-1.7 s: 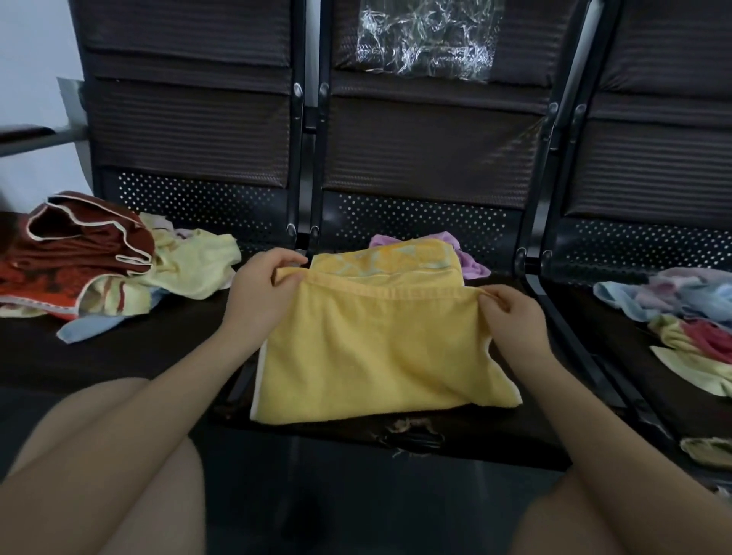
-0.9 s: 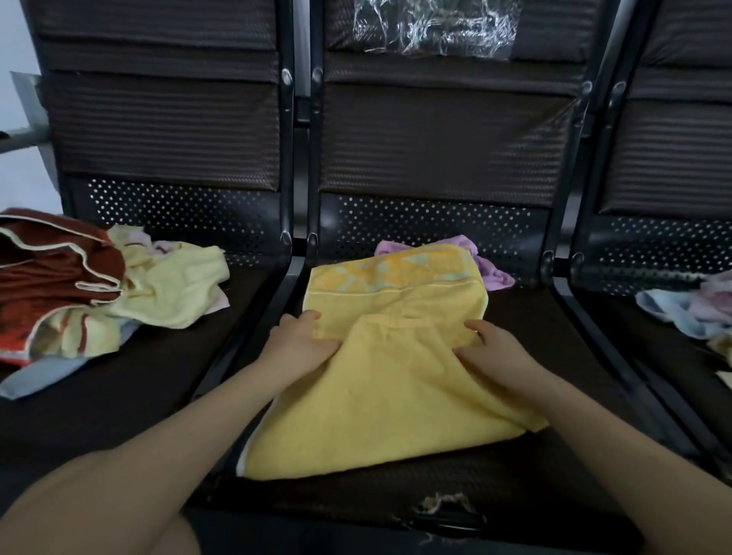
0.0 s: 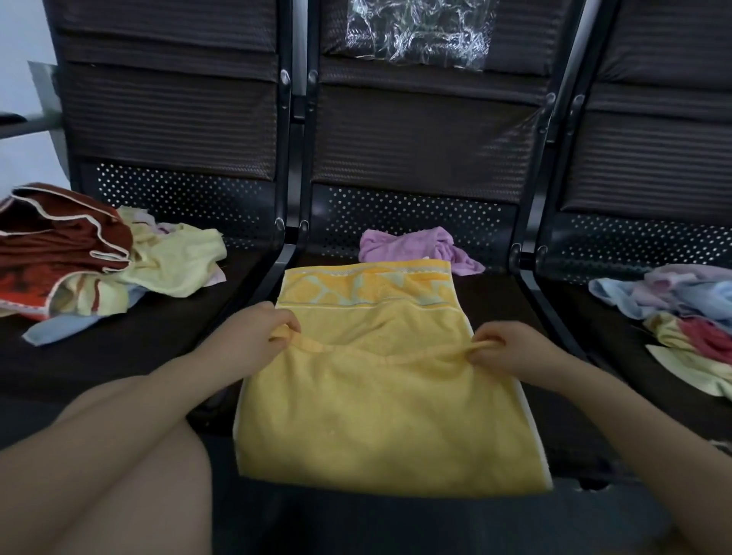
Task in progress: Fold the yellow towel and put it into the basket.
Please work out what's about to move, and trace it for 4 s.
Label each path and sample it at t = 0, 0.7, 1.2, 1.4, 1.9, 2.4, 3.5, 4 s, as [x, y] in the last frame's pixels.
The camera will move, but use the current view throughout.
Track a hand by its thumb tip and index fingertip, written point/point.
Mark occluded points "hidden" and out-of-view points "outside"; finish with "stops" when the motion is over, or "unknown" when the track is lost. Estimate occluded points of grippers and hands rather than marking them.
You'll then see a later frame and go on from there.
yellow towel: [383, 383] [375, 330] [373, 335] [372, 302] [390, 202] [366, 339] [362, 332] [358, 338]
left hand: [289, 336]/[301, 327] [292, 236]/[298, 228] [304, 277]/[308, 256] [297, 223]/[297, 203] [244, 71]/[253, 29] [271, 210]/[276, 189] [269, 327]/[258, 304] [243, 371]/[243, 323]
right hand: [464, 357]/[467, 357] [444, 249]/[444, 251] [442, 263]/[441, 277] [469, 223]/[463, 229] [585, 106]/[571, 122] [484, 215]/[481, 224] [447, 341]/[459, 319] [466, 392]/[461, 375]

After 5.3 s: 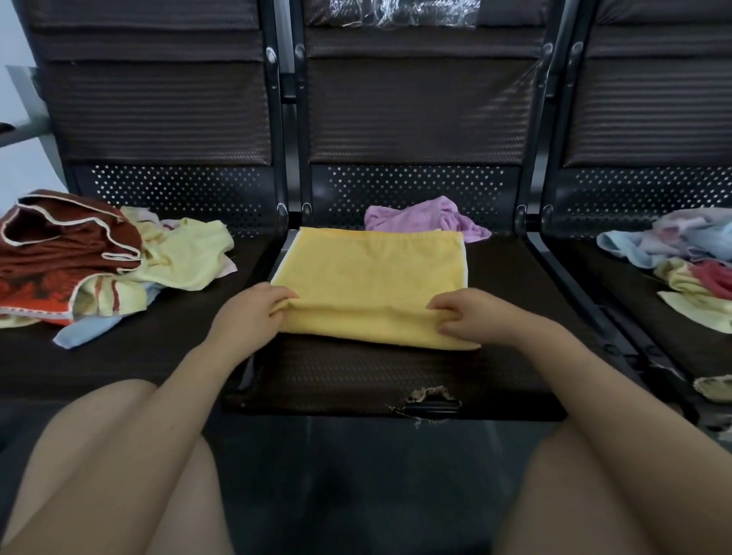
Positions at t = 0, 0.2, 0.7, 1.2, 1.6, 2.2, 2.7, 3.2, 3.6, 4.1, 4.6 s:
yellow towel: [374, 286] [380, 284] [379, 338] [368, 322] [365, 318] [375, 337] [378, 340] [333, 334] [362, 336] [344, 334] [377, 327]
left hand: [284, 307]/[297, 293] [268, 317]/[284, 303] [277, 291]/[294, 281] [257, 281]/[267, 265] [280, 294]/[244, 267] [286, 318]/[268, 288] [319, 326]/[310, 299] [300, 297]/[307, 297] [351, 317]/[351, 286] [327, 329]/[330, 306] [370, 333]/[373, 314]
right hand: [436, 326]/[422, 308] [478, 294]/[465, 291] [497, 280]/[476, 276] [462, 242]/[443, 240] [440, 283]/[448, 265] [456, 326]/[479, 303] [463, 328]/[474, 314] [339, 342]/[339, 325] [401, 327]/[402, 305] [359, 330]/[379, 303] [408, 319]/[415, 280]

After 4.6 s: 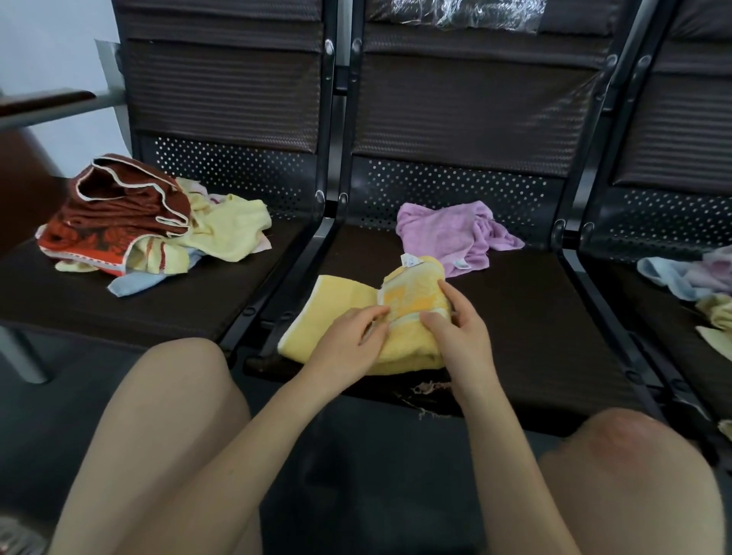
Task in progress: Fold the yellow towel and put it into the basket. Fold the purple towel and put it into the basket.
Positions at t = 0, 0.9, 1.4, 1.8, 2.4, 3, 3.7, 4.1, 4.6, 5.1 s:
yellow towel: [395, 317] [395, 337] [395, 334] [369, 297] outside outside outside outside hidden hidden
left hand: [387, 321]/[392, 304] [372, 314]/[362, 289] [367, 325]/[361, 302] [349, 290]/[326, 264] outside outside outside outside [237, 240]/[246, 221] [386, 263]/[382, 251]
right hand: [426, 314]/[438, 277] [421, 324]/[420, 309] [407, 310]/[430, 297] [371, 293]/[400, 256] [10, 276]/[30, 238] outside outside outside [286, 245]/[287, 241] [473, 254]/[474, 259]

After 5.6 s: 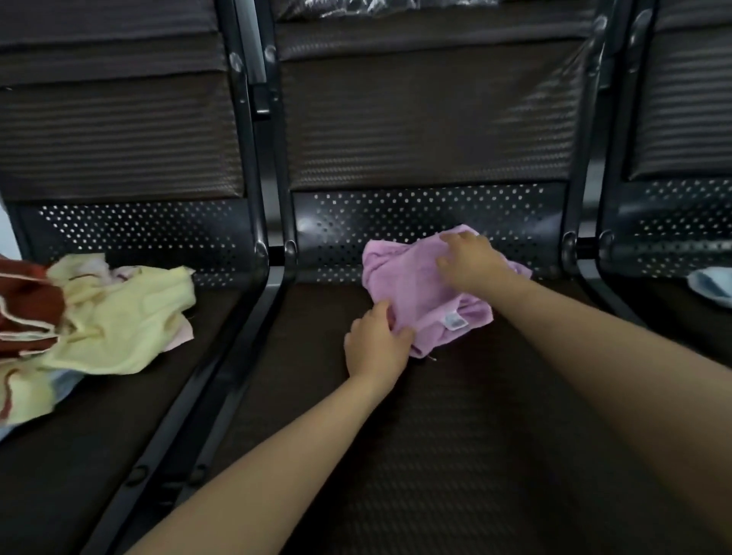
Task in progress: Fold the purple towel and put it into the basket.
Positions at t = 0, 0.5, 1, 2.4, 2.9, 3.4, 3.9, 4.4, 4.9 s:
purple towel: [429, 292] [426, 297] [383, 339] [369, 393] [439, 505] [410, 470] [390, 473] [407, 469] [400, 452]
left hand: [408, 325]/[389, 300] [395, 317]/[393, 300] [275, 272]/[284, 244] [198, 325]/[209, 294] [261, 460]/[290, 426] [296, 390]/[288, 351] [214, 325]/[225, 297] [245, 392]/[247, 365] [270, 391]/[275, 354]
right hand: [441, 260]/[446, 238] [437, 246]/[435, 250] [488, 290]/[468, 277] [497, 349]/[482, 318] [597, 506]/[573, 508] [420, 396]/[423, 397] [504, 329]/[485, 316] [536, 530]/[519, 523] [437, 434]/[428, 381]

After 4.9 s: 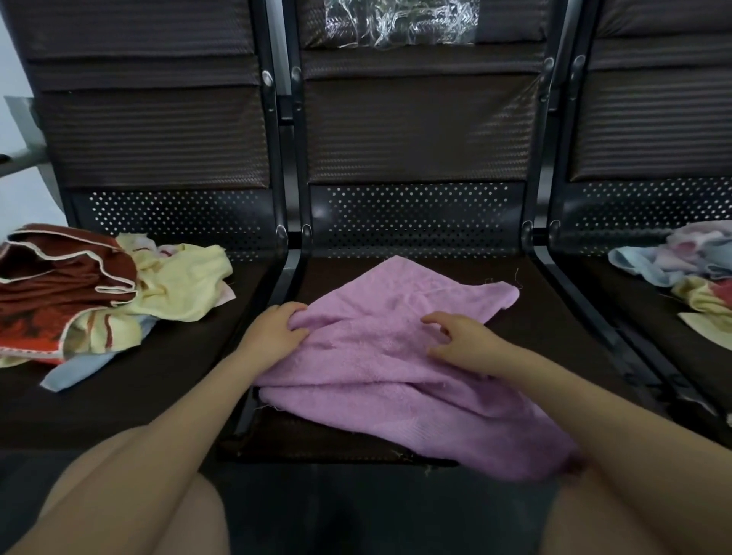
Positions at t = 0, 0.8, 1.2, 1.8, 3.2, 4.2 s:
purple towel: [400, 360] [425, 370] [425, 365] [419, 372] [421, 374] [412, 347]
left hand: [306, 327]/[308, 303] [318, 370]/[312, 329] [349, 323]/[329, 295] [297, 315]/[307, 283] [321, 335]/[336, 326] [368, 364]/[378, 348]
right hand: [426, 347]/[419, 317] [540, 379]/[530, 375] [479, 328]/[481, 311] [515, 312]/[510, 302] [480, 322]/[462, 302] [450, 330]/[439, 321]

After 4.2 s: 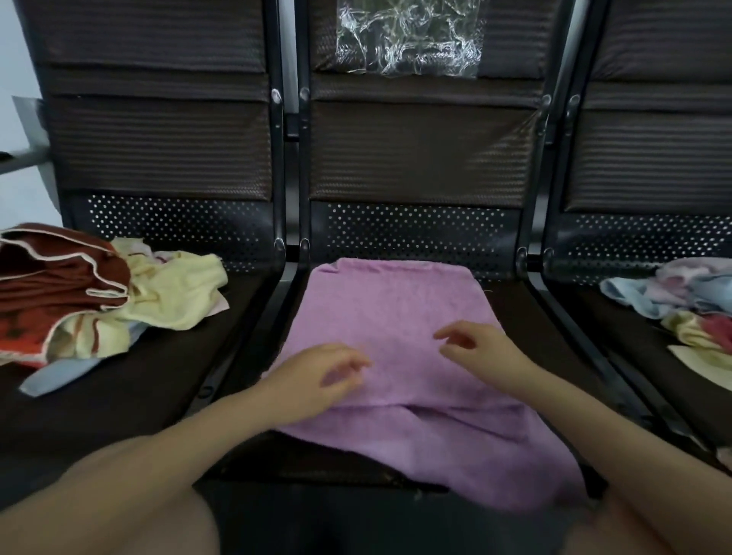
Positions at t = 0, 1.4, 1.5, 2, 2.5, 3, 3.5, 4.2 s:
purple towel: [406, 366] [396, 355] [394, 355] [396, 355] [392, 351] [390, 351] [386, 346] [393, 344]
left hand: [361, 381]/[372, 366] [330, 331]/[346, 325] [320, 350]/[333, 341] [386, 416]/[387, 391] [327, 368]/[351, 355] [306, 326]/[326, 312] [254, 320]/[267, 303] [275, 333]/[294, 319]
right hand: [444, 351]/[434, 341] [416, 370]/[397, 359] [421, 371]/[397, 358] [429, 392]/[412, 380] [423, 345]/[413, 330] [386, 362]/[366, 340] [447, 345]/[417, 332] [482, 329]/[460, 317]

